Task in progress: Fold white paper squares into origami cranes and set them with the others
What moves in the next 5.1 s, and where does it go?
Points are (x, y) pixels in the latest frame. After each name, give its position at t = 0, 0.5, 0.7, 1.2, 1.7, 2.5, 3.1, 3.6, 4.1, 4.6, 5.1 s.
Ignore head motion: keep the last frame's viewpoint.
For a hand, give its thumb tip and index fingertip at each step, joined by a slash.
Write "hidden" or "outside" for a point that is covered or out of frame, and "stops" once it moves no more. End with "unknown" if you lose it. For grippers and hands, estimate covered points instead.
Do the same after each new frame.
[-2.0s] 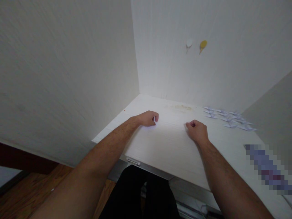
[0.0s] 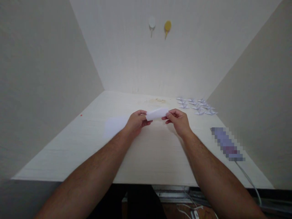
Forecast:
white paper square being folded: (157, 114) (155, 125) (156, 125) (156, 125) (157, 125) (156, 125) (157, 123) (158, 121) (161, 125) (161, 123) (159, 120)
left hand: (151, 116)/(147, 114) (157, 120)/(155, 121) (158, 120)/(156, 121) (158, 118)/(156, 121) (158, 119)/(157, 122) (157, 118)/(155, 123) (157, 115)/(156, 120) (156, 115)/(155, 120) (158, 121)/(157, 125) (157, 119)/(156, 123) (155, 117)/(154, 121)
right hand: (166, 113)/(167, 115) (162, 120)/(163, 121) (161, 118)/(164, 120) (162, 117)/(165, 120) (163, 117)/(165, 120) (163, 116)/(165, 121) (160, 116)/(164, 119) (163, 113)/(164, 118) (164, 114)/(166, 119) (161, 116)/(165, 123) (160, 118)/(164, 123)

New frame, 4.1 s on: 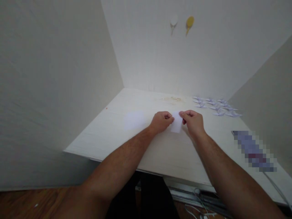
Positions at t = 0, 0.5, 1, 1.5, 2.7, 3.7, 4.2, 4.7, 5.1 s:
white paper square being folded: (177, 122) (176, 120) (175, 117) (174, 115) (175, 116) stops
pile of flat white paper squares: (135, 119) (135, 119) (135, 119) (135, 119) (135, 119) (140, 114) (140, 114) (144, 114) (142, 110)
left hand: (174, 119)/(172, 122) (173, 116)/(171, 119) (171, 114)/(170, 118) (171, 113)/(169, 117) (172, 114)/(170, 117) (140, 118)/(135, 107) (142, 114)/(133, 104) (139, 112)/(137, 106) (134, 111)/(133, 111)

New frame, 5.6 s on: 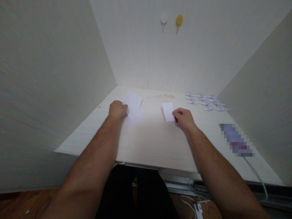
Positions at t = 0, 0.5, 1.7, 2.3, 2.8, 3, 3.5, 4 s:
left hand: (126, 106)/(124, 108) (137, 113)/(128, 106) (132, 106)/(131, 108) (130, 107)/(127, 108) (131, 106)/(132, 107) (131, 107)/(132, 108) (164, 106)/(161, 109) (166, 109)/(161, 112)

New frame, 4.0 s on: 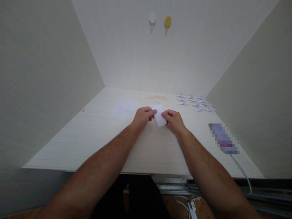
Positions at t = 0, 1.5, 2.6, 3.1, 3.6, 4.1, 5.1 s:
white paper square being folded: (159, 116) (156, 123) (149, 114) (153, 124) (152, 123) (153, 123) (156, 120)
left hand: (157, 111)/(153, 115) (157, 117)/(156, 117) (147, 106)/(144, 108) (155, 116)/(152, 117) (155, 115)/(154, 116) (154, 115)/(153, 116) (157, 117)/(156, 117)
right hand: (162, 113)/(162, 117) (160, 119)/(160, 122) (163, 116)/(164, 118) (159, 122)/(157, 119) (158, 124)/(156, 122) (158, 121)/(161, 122) (160, 117)/(161, 118)

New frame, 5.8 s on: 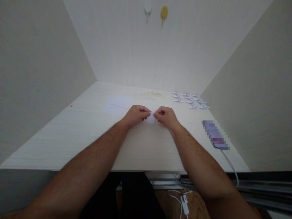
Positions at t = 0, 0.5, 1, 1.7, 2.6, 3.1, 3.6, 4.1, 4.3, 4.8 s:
white paper square being folded: (151, 118) (149, 116) (153, 111) (150, 112) (149, 111) (151, 111) (149, 117) (148, 117) (148, 117) (150, 114)
left hand: (151, 114)/(151, 115) (148, 111)/(149, 112) (150, 107)/(150, 108) (148, 107)/(148, 108) (145, 107)/(146, 107) (147, 110)/(147, 111) (150, 110)/(150, 112) (150, 110)/(149, 112) (150, 111)/(149, 111) (149, 108)/(151, 108)

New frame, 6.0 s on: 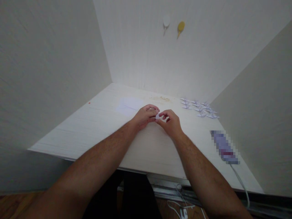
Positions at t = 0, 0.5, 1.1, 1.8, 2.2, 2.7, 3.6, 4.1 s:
white paper square being folded: (159, 116) (160, 116) (161, 120) (159, 122) (158, 122) (156, 121) (156, 121) (158, 121)
left hand: (159, 111)/(157, 109) (160, 112)/(158, 109) (159, 116)/(159, 117) (156, 118)/(156, 121) stops
right hand: (157, 120)/(160, 116) (165, 115)/(164, 116) (163, 116)/(164, 118) (162, 118)/(160, 119) (162, 118)/(159, 115) (162, 120)/(160, 117) (162, 121)/(159, 118) (163, 117)/(161, 114)

